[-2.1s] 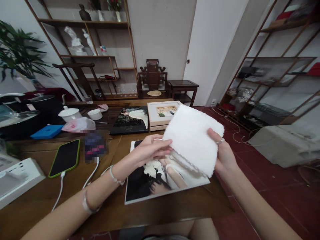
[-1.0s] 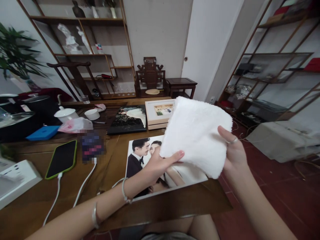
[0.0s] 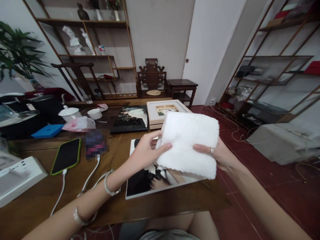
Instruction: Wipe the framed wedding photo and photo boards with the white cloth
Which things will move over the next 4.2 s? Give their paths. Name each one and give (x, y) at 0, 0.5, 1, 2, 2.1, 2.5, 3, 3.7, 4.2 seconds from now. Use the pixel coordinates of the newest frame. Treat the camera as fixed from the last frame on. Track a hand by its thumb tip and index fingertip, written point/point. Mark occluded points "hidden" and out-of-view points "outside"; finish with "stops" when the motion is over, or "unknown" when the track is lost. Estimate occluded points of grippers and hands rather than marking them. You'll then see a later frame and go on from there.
white cloth: (189, 144) (230, 117) (192, 146) (185, 140) (185, 144) (186, 154) (190, 175) (182, 148) (181, 147)
left hand: (173, 146)/(173, 139) (150, 159)/(150, 152) (145, 173)/(142, 158) (144, 167)/(141, 153) (144, 166)/(141, 153) (145, 168)/(144, 152) stops
right hand: (195, 147)/(195, 127) (225, 137)/(224, 135) (188, 161)/(185, 159) (191, 156)/(186, 160) (192, 162)/(186, 167) (194, 173)/(187, 178) (194, 196)/(188, 204) (184, 167)/(175, 169) (181, 163)/(174, 164)

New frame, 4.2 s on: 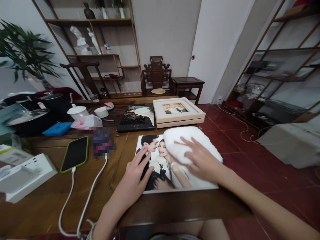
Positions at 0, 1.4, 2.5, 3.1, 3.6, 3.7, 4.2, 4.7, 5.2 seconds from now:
white cloth: (191, 147) (198, 180) (199, 163) (193, 177) (206, 162) (198, 161) (188, 155) (160, 139) (188, 141)
left hand: (151, 167)/(153, 152) (152, 167)/(153, 153) (153, 165)/(154, 153) (153, 164)/(155, 152) (149, 161)/(153, 153) (148, 160)/(152, 151) (157, 170)/(155, 157) (158, 172)/(155, 157) (154, 166)/(153, 151)
right hand: (192, 164)/(184, 164) (197, 211)/(188, 209) (201, 188)/(190, 186) (196, 209)/(180, 205) (202, 181)/(192, 180) (190, 179)/(179, 174) (184, 172)/(174, 167) (158, 148)/(152, 149) (182, 153)/(174, 151)

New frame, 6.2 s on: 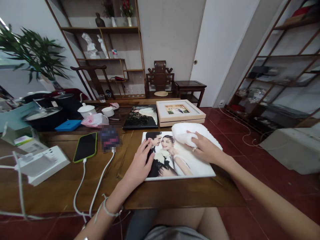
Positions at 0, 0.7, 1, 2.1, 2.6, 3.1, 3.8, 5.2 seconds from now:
white cloth: (196, 137) (194, 142) (195, 149) (203, 178) (193, 138) (202, 158) (202, 181) (188, 139)
right hand: (196, 148)/(191, 149) (194, 155)/(187, 154) (194, 167)/(187, 168) (205, 205)/(192, 201) (191, 149)/(185, 149) (205, 176)/(195, 175) (204, 212)/(195, 210) (184, 151)/(177, 148)

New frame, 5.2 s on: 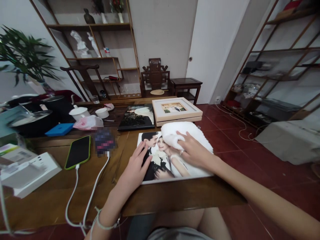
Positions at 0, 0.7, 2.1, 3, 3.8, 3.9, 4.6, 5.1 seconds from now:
white cloth: (186, 138) (176, 135) (187, 180) (174, 173) (156, 135) (164, 133) (196, 163) (193, 147)
left hand: (151, 156)/(151, 143) (150, 155)/(150, 143) (147, 155)/(150, 144) (142, 148)/(147, 140) (153, 158)/(154, 148) (153, 158)/(154, 149) (152, 156)/(153, 145) (151, 156)/(153, 146)
right hand: (181, 150)/(174, 148) (171, 148)/(163, 147) (185, 211)/(176, 210) (182, 201)/(172, 206) (146, 138)/(150, 142) (157, 135)/(159, 141) (202, 184)/(191, 183) (196, 167)/(187, 167)

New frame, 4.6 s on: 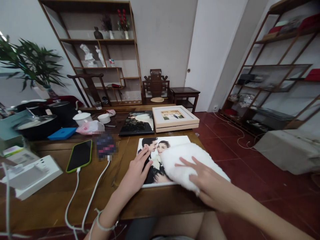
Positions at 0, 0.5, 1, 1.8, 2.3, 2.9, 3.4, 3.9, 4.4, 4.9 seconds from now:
white cloth: (193, 167) (190, 153) (186, 150) (185, 164) (182, 156) (178, 140) (183, 177) (171, 143) (195, 165) (167, 173)
left hand: (151, 161)/(153, 150) (151, 160)/(153, 151) (150, 161)/(153, 152) (151, 161)/(154, 152) (151, 160)/(154, 151) (151, 161)/(153, 151) (150, 161)/(154, 151) (150, 160)/(154, 151) (151, 160)/(154, 152) (144, 151)/(147, 145)
right hand: (199, 188)/(188, 187) (193, 172)/(185, 172) (188, 165)/(179, 165) (185, 186)/(175, 182) (180, 173)/(171, 171) (174, 149)/(167, 147) (181, 204)/(169, 199) (166, 155)/(160, 153) (201, 186)/(189, 185) (171, 202)/(159, 204)

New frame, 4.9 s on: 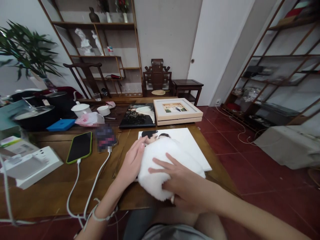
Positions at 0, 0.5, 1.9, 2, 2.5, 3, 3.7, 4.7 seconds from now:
white cloth: (169, 167) (196, 144) (191, 153) (188, 139) (197, 167) (185, 134) (185, 152) (182, 153)
left hand: (144, 144)/(148, 138) (155, 157)/(158, 149) (154, 155)/(155, 145) stops
right hand: (173, 195)/(161, 196) (195, 155)/(190, 157) (192, 171)/(181, 169) (188, 151)/(180, 149) (201, 193)/(189, 192) (182, 143)/(176, 143) (184, 178)/(174, 174) (178, 174)/(169, 169)

